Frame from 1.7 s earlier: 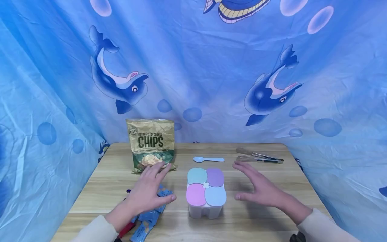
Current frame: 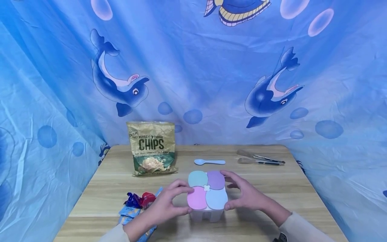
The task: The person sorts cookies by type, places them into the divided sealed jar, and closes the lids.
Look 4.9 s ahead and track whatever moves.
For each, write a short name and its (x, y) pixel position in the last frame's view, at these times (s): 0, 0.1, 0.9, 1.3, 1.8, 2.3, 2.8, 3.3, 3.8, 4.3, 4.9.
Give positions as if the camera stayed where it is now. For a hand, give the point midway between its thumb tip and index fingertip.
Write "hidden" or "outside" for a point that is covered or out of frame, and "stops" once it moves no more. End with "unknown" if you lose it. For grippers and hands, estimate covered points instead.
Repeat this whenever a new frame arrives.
pink flip lid of the jar: (197, 198) (197, 198) (197, 198) (198, 196) (202, 192) (204, 188) stops
left hand: (190, 203) (190, 202) (189, 203) (189, 196) (192, 187) (194, 182) (195, 183) (195, 183) (195, 182) (187, 180) (137, 182)
right hand: (219, 189) (219, 189) (219, 190) (217, 192) (218, 191) (218, 190) (218, 187) (211, 194) (206, 199) stops

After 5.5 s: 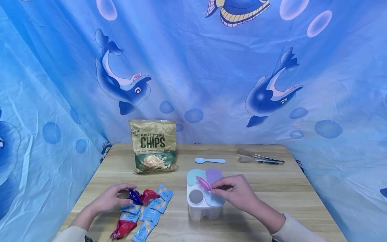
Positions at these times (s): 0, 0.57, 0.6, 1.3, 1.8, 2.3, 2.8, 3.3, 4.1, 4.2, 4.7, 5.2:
dark blue wrapped cookie: (135, 197) (135, 197) (135, 197) (134, 186) (155, 178) (179, 187) (191, 192) (194, 195) (198, 198) stops
left hand: (129, 196) (128, 197) (128, 197) (126, 184) (145, 177) (171, 182) (187, 191) (195, 199) (194, 202) (194, 202) (191, 202) (192, 207)

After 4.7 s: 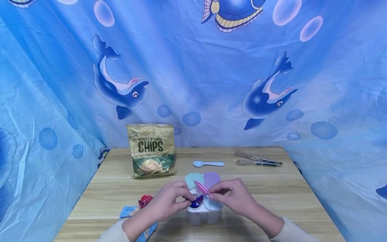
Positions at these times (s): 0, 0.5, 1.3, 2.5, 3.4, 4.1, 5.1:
red wrapped cookie: (145, 201) (145, 201) (145, 201) (147, 200) (145, 195) (160, 187) (187, 199)
left hand: (189, 205) (190, 211) (154, 189) (143, 204) (139, 196) (154, 187) (184, 198)

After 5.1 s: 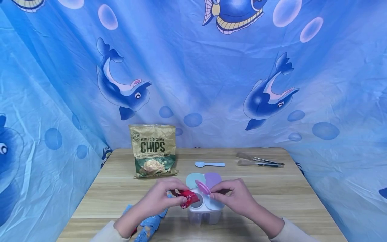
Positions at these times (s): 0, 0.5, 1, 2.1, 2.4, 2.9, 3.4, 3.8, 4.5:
red wrapped cookie: (189, 198) (193, 198) (195, 199) (196, 200) (197, 201) stops
left hand: (185, 197) (193, 197) (196, 197) (194, 204) (196, 205) (197, 205) (196, 212) (184, 201) (130, 206)

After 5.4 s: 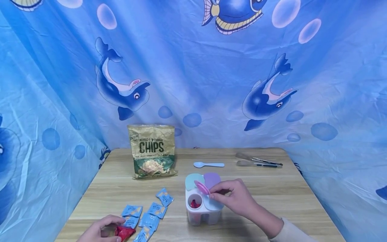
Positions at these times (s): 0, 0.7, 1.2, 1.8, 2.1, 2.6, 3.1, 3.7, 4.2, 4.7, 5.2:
red wrapped cookie: (124, 233) (123, 234) (122, 233) (121, 229) (126, 221) (142, 206) (169, 196) (189, 201) (193, 201) stops
left hand: (116, 231) (116, 234) (113, 235) (114, 229) (118, 221) (136, 204) (163, 195) (186, 195) (193, 195) (191, 199) (192, 199)

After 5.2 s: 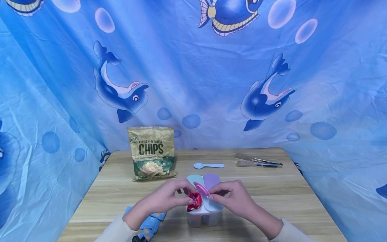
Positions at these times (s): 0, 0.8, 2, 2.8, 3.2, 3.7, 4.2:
left hand: (192, 200) (193, 199) (192, 206) (193, 200) (194, 204) (186, 185) (197, 188)

